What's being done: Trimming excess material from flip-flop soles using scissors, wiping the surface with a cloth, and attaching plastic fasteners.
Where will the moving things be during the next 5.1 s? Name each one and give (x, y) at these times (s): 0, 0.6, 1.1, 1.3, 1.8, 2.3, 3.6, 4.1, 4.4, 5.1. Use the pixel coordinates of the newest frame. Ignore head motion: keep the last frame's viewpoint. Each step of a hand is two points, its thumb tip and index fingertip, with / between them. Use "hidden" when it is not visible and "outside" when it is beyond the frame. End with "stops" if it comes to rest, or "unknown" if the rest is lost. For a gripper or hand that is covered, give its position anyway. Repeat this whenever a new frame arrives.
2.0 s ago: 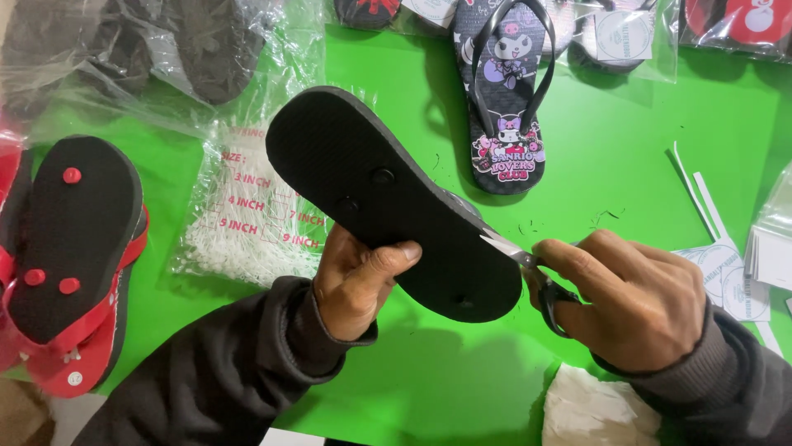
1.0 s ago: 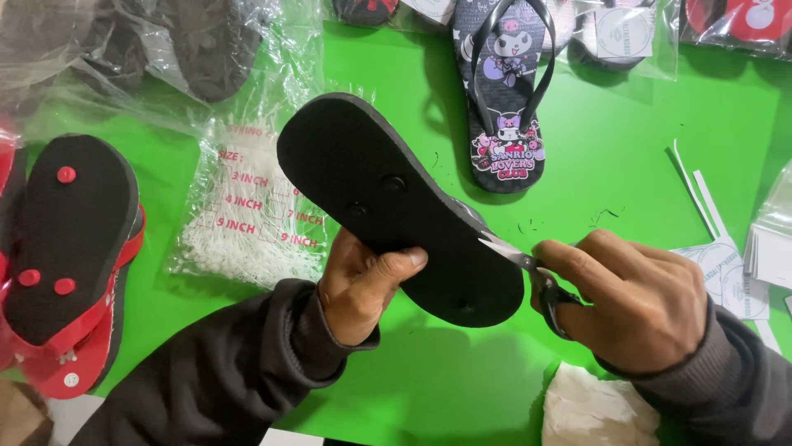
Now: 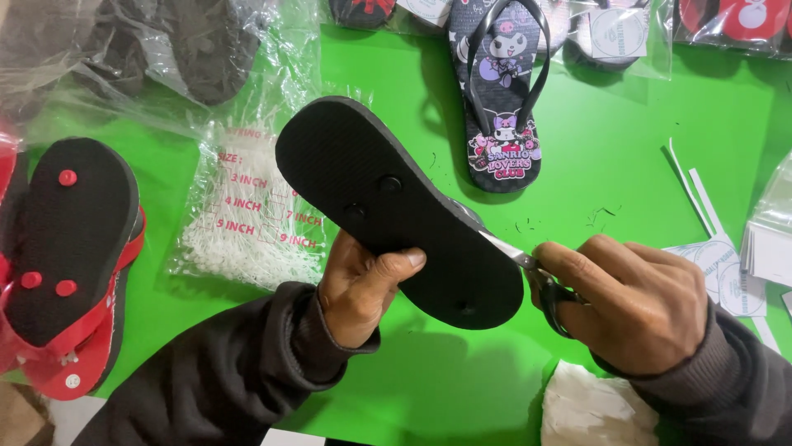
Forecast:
black Kuromi flip-flop: (398, 213) (403, 217) (404, 216) (407, 218) (407, 217) (410, 218) (418, 227) (416, 210) (425, 209) (460, 183)
black-handled scissors: (530, 264) (527, 264) (525, 264) (526, 264) (525, 263) (526, 260) (529, 262) (555, 252) (568, 213) (600, 206)
left hand: (418, 256)/(410, 197) (421, 261)/(420, 205) (424, 258)/(424, 209) (426, 261)/(424, 207) (426, 258)/(424, 205) (427, 257)/(427, 207) (431, 266)/(431, 217) (424, 240)/(406, 174) (426, 231)/(402, 161) (491, 318)/(505, 275)
right hand: (564, 264)/(543, 261) (544, 268)/(537, 257) (545, 276)/(535, 259) (557, 271)/(540, 259) (550, 271)/(536, 258) (558, 269)/(537, 255) (569, 280)/(539, 252) (530, 269)/(542, 243) (546, 268)/(523, 235) (553, 242)/(564, 210)

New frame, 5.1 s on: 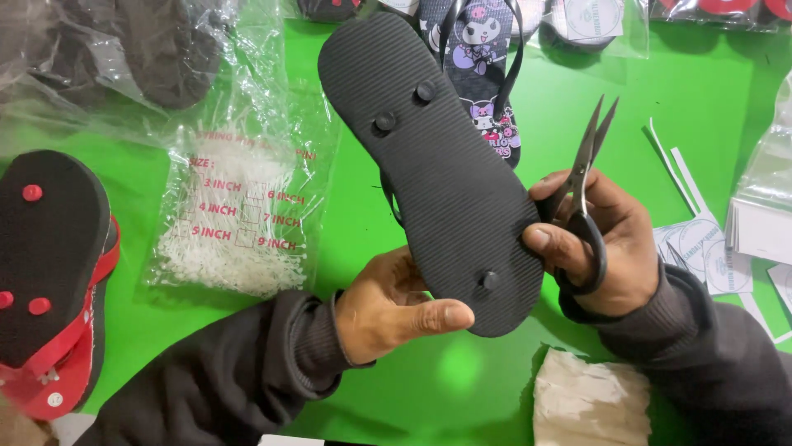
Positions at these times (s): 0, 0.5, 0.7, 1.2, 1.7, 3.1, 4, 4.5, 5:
black Kuromi flip-flop: (433, 176) (429, 179) (413, 167) (409, 159) (423, 166) (421, 176) (423, 179) stops
black-handled scissors: (575, 192) (536, 213) (507, 253) (500, 270) (498, 268) (493, 279) (496, 279) (497, 277) (506, 259)
left hand: (468, 313)/(483, 268) (447, 276)/(446, 289) (439, 262)/(440, 281) (441, 259)/(428, 282) (436, 284)/(361, 287) (439, 257)/(433, 257) (438, 257)/(433, 261) (439, 260)/(434, 261) (451, 279)/(455, 252)
right hand: (530, 231)/(540, 198) (505, 249)/(516, 207) (500, 288)/(509, 241) (491, 294)/(507, 255) (496, 289)/(506, 256) (498, 295)/(503, 265) (524, 286)/(503, 261) (527, 283)/(508, 263) (508, 272)/(508, 248)

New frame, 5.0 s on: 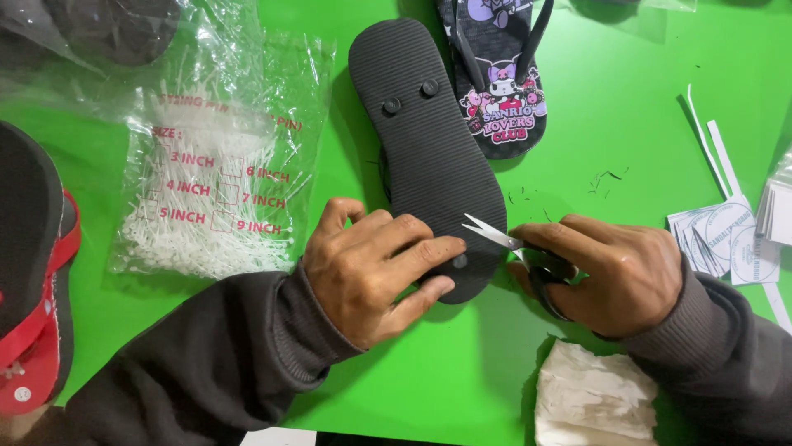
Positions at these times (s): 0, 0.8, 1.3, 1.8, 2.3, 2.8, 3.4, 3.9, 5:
black Kuromi flip-flop: (428, 160) (440, 189) (423, 187) (415, 173) stops
black-handled scissors: (515, 245) (536, 250) (518, 249) (529, 250) (515, 260) stops
left hand: (455, 273)/(461, 242) (471, 286)/(469, 275) (473, 264)/(466, 261) (455, 233)/(457, 233) (460, 235)/(443, 236) stops
right hand: (517, 260)/(519, 233) (512, 295)/(508, 239) (502, 284)/(519, 255) (550, 279)/(555, 225) (526, 275)/(541, 237) (531, 283)/(540, 242) (540, 288)/(541, 243) (557, 288)/(544, 242) (563, 291)/(548, 241)

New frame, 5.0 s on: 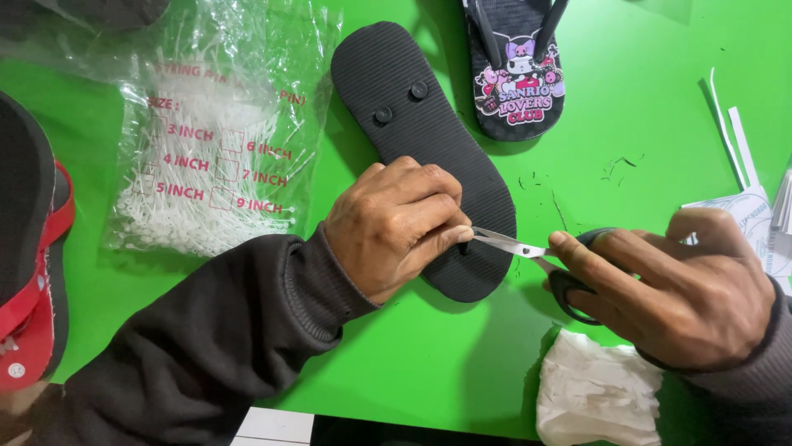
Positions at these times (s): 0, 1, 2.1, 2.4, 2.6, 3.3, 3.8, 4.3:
black-handled scissors: (532, 251) (544, 266) (518, 273) (516, 283) stops
left hand: (474, 225)/(454, 228) (462, 225)/(459, 228) (466, 284)/(446, 289) (457, 295)/(462, 262) (455, 295)/(472, 253) stops
right hand: (575, 285)/(562, 233) (566, 321)/(543, 260) (547, 304)/(539, 259) (539, 315)/(534, 263) stops

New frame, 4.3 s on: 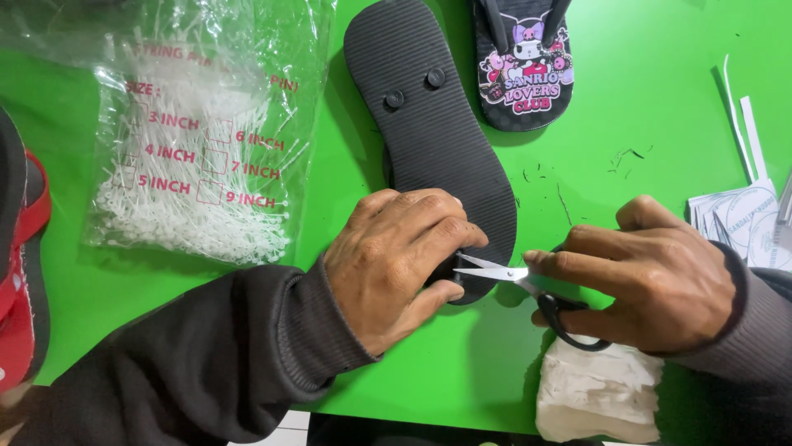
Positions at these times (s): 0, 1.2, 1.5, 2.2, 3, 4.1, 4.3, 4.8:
black Kuromi flip-flop: (433, 149) (433, 151) (432, 149) (431, 148) (434, 147) (432, 153) (433, 153) (451, 157)
black-handled scissors: (516, 274) (518, 267) (518, 266) (513, 266) (514, 269) (518, 273) (524, 272) (678, 217)
left hand: (460, 296)/(477, 246) (459, 297)/(477, 245) (458, 295)/(478, 245) (457, 295)/(477, 243) (458, 294)/(477, 243) (457, 295)/(477, 245) (462, 294)/(459, 265) (476, 267)/(475, 249)
right hand: (544, 316)/(532, 260) (539, 310)/(537, 249) (540, 294)/(540, 257) (535, 306)/(539, 252) (528, 298)/(546, 264) (521, 301)/(549, 273) (531, 294)/(556, 266) (657, 260)/(686, 195)

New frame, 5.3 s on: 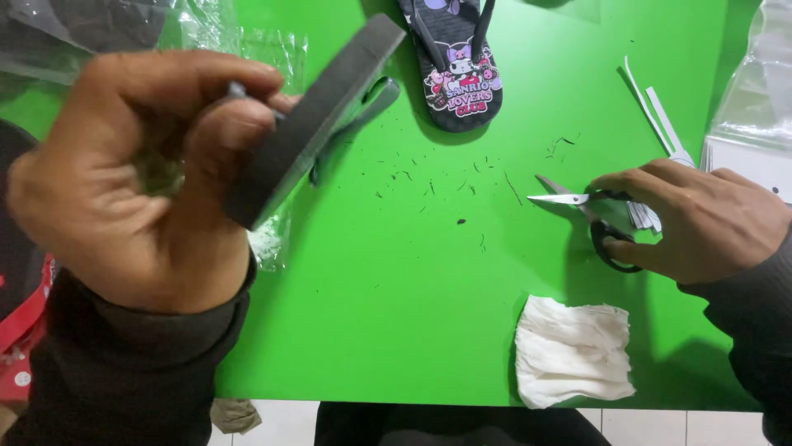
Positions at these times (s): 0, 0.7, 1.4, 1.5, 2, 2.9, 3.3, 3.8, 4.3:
black Kuromi flip-flop: (316, 121) (326, 181) (375, 209) (379, 216) (393, 254) (391, 273) (371, 254) (385, 234) (388, 186)
black-handled scissors: (582, 201) (611, 197) stops
white wiping cloth: (573, 352) (573, 352) (553, 324) (573, 303) (554, 248) (463, 155) (433, 236) (394, 215) (487, 370)
left hand: (261, 123)/(256, 97) (274, 94)/(291, 82) (333, 126)/(358, 112) (343, 137)/(366, 133) (376, 171)/(391, 168) (378, 181)/(369, 205) (331, 144)/(323, 188) (316, 131)/(322, 144) (293, 112)/(309, 111)
right hand: (610, 248)/(603, 178) (721, 193)/(719, 164) (587, 331)/(571, 312) (593, 311)/(588, 287) (532, 295)/(541, 201) (490, 161)/(448, 135) (453, 260)/(439, 246) (425, 222)/(390, 205) (527, 339)/(462, 355)

